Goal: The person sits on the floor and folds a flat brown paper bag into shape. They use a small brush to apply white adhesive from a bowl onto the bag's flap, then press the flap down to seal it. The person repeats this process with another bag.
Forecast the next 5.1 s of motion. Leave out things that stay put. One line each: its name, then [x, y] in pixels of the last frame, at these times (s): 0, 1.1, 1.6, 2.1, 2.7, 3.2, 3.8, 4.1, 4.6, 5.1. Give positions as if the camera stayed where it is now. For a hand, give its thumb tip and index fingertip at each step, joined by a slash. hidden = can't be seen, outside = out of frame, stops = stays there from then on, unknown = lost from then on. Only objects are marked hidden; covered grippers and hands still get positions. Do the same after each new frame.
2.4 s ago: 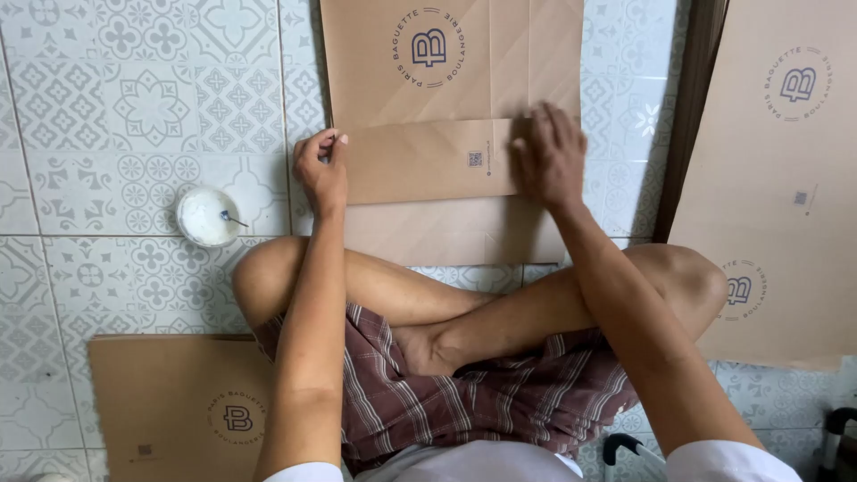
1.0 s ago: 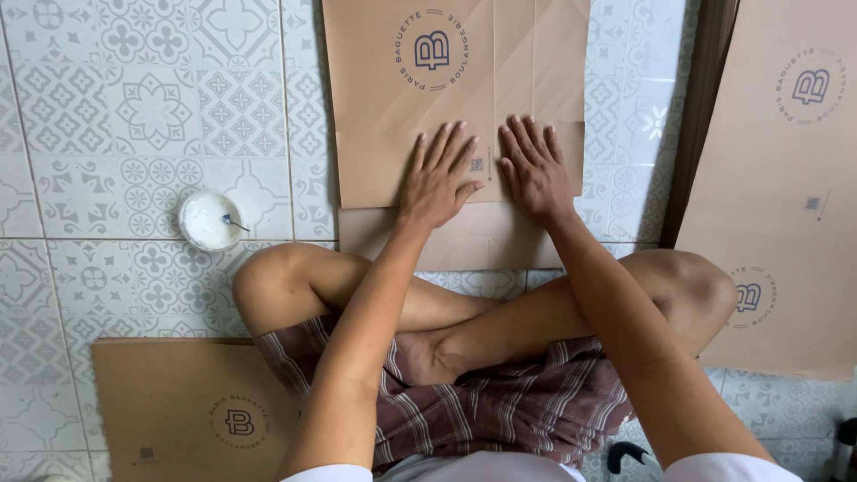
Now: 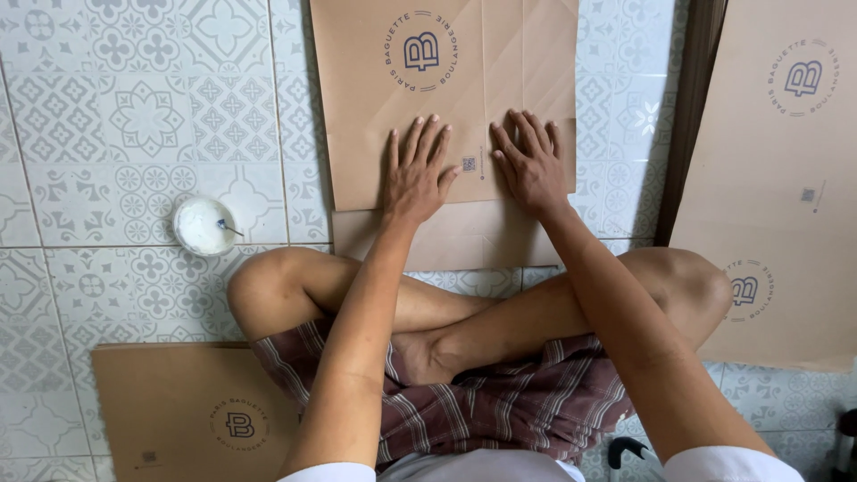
left hand: [462, 167]/[449, 127] [423, 177]/[422, 136] [388, 172]/[365, 122] [387, 166]/[362, 121] [383, 167]/[363, 122] [385, 167]/[362, 120] [329, 141]/[293, 112] [321, 141]/[319, 129] [324, 137]/[318, 126] [321, 133]/[322, 136]
right hand: [493, 152]/[491, 124] [495, 149]/[494, 122] [495, 149]/[493, 122] [494, 148]/[521, 102] [450, 179]/[464, 131] [515, 158]/[550, 115] [565, 125]/[583, 112] [568, 122]/[574, 117] [568, 118]/[573, 117] [571, 113]/[570, 119]

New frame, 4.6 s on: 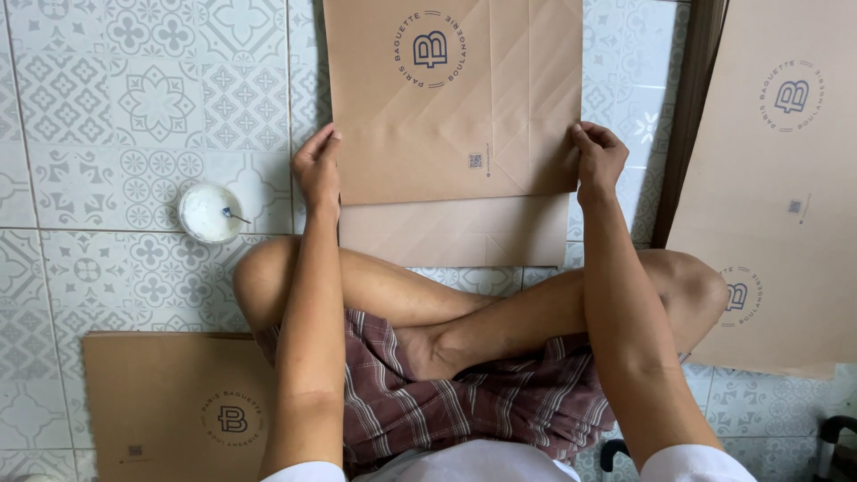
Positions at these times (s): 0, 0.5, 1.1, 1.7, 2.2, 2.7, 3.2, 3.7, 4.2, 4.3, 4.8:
brown paper bag with logo: [454, 88] [453, 88] [471, 61] [422, 86] [453, 101] [452, 101] [454, 102] [449, 108] [453, 104] [459, 113] [330, 169]
left hand: [337, 133]/[331, 122] [333, 130]/[333, 133] [311, 122]/[303, 116] [380, 153]/[351, 113] [446, 148]/[428, 112] [449, 72]/[421, 29] [452, 14]/outside [388, 9]/outside [397, 200]/[357, 166] [401, 202]/[363, 160] [190, 351]/[119, 299]
right hand: [574, 126]/[578, 126] [576, 121]/[575, 127] [594, 126]/[580, 135] [514, 154]/[518, 156] [416, 201]/[422, 164] [428, 226]/[432, 188] [432, 251]/[438, 209] [461, 229]/[458, 222] [558, 165]/[580, 145] [556, 171]/[577, 156] [467, 273]/[476, 262]

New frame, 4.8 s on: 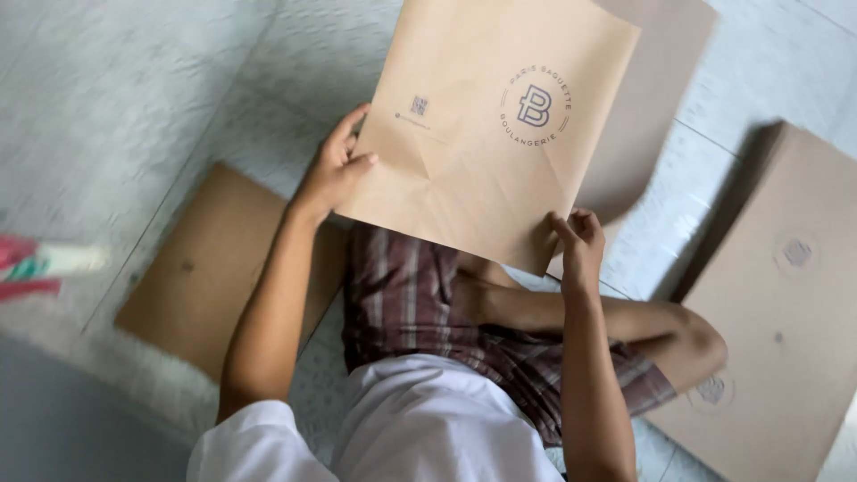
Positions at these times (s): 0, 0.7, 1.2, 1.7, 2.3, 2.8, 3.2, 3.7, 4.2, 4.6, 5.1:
brown paper bag with logo: [489, 120] [203, 288] [233, 297] [225, 292] [228, 292] [238, 266] stops
brown paper bag sheet with logo: [649, 100] [649, 100] [649, 100] [649, 100] [649, 100] [649, 100] [649, 100] [564, 122] [566, 131] [564, 133] [561, 136]
left hand: [375, 160]/[367, 104] [106, 324]/[64, 288] [202, 357]/[149, 370] [164, 344]/[124, 362] [168, 351]/[139, 361] [263, 224]/[250, 209] [464, 148]/[470, 134] [475, 163]/[464, 145] [479, 159]/[469, 136] [492, 130]/[481, 107] [532, 55]/[517, 48]
right hand: [556, 213]/[562, 213] [291, 354]/[302, 353] [300, 235]/[298, 204] [298, 235]/[298, 217] [304, 239]/[305, 223] [409, 201]/[405, 195] [607, 226]/[624, 221] [624, 221]/[637, 224] [628, 241]/[632, 222] [648, 174]/[653, 166] [672, 96]/[681, 79]

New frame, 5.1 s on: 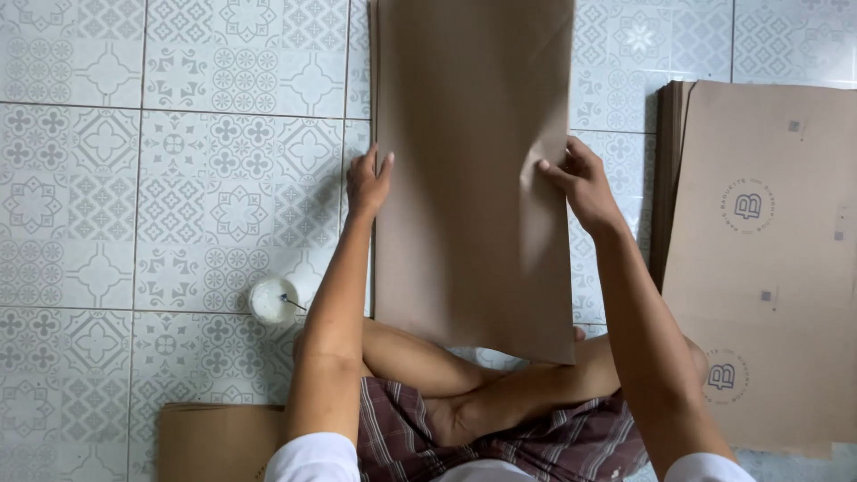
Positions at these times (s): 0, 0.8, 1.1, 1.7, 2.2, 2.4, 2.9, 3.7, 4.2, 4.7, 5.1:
brown paper bag sheet with logo: [471, 167] [479, 193] [474, 195] [479, 250] [481, 257] [479, 260] [487, 275] [492, 297] [524, 326] [555, 320] [496, 298]
left hand: [390, 153]/[375, 144] [324, 181]/[284, 133] [313, 201]/[267, 227] [355, 255]/[362, 243] [339, 251]/[325, 213] [339, 263]/[325, 218] [365, 263]/[357, 243] [396, 319]/[393, 306] [426, 324]/[424, 321] [421, 324]/[425, 322] [378, 314]/[382, 318]
right hand: [540, 164]/[541, 139] [679, 199]/[694, 157] [666, 212]/[676, 219] [669, 228]/[647, 245] [667, 249]/[679, 228] [652, 262]/[666, 239] [609, 281]/[647, 249] [486, 289]/[469, 271] [451, 318]/[446, 313] [456, 310]/[456, 311] [563, 277]/[567, 279]

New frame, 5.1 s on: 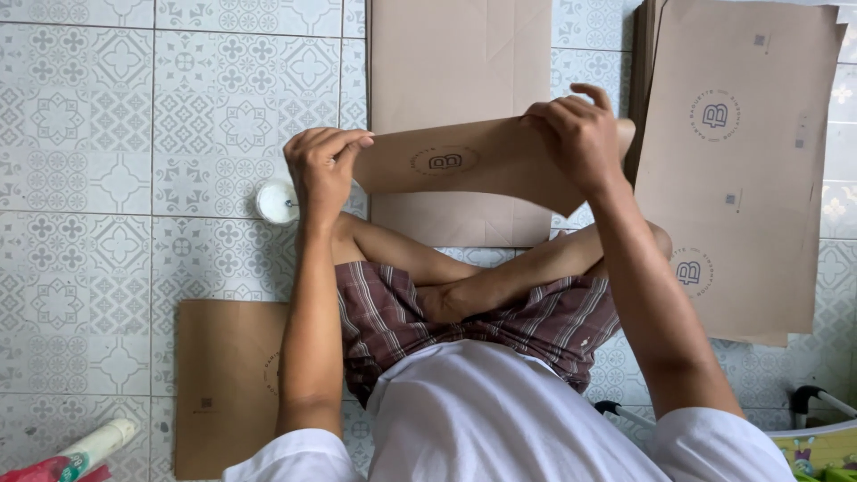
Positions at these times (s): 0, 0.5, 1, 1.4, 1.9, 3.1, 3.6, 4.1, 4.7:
brown paper bag sheet with logo: [475, 163] [474, 161] [475, 147] [475, 145] [475, 136] [460, 136] [460, 141] [461, 139] [470, 123]
left hand: [368, 135]/[372, 139] [357, 117]/[358, 116] [356, 109]/[349, 112] [352, 100]/[336, 106] [343, 88]/[343, 87] [383, 201]/[373, 201] [388, 207]/[369, 195] [395, 202]/[370, 183] [391, 192]/[378, 166]
right hand: [527, 114]/[531, 115] [590, 113]/[593, 115] [624, 102]/[620, 107] [612, 100]/[628, 102] [639, 87]/[628, 93] [537, 202]/[550, 195] [545, 198]/[553, 188] [544, 210]/[554, 195] [551, 193]/[559, 174]

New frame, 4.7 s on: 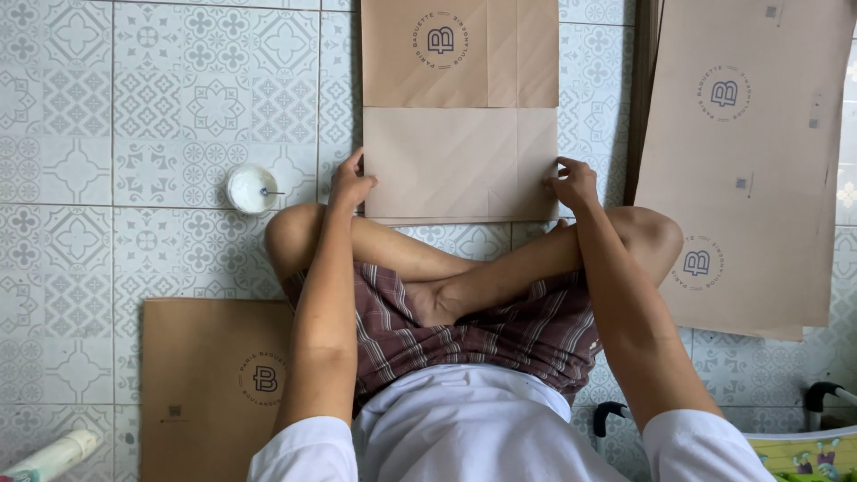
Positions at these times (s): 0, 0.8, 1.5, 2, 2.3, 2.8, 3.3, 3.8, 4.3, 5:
left hand: [374, 179]/[359, 151] [363, 164]/[374, 153] [361, 145]/[361, 156] [370, 146]/[359, 132] [377, 154]/[371, 136] [371, 167]/[376, 159] [378, 161]/[373, 162] [376, 157]/[373, 165] [366, 153]/[366, 161] [365, 152]/[351, 146]
right hand: [548, 180]/[557, 159] [569, 157]/[567, 148] [571, 135]/[570, 142] [575, 135]/[611, 112] [446, 179]/[433, 146] [444, 162]/[429, 136] [444, 161]/[421, 146] [523, 142]/[553, 168] [560, 146]/[555, 141] [550, 146]/[565, 148]

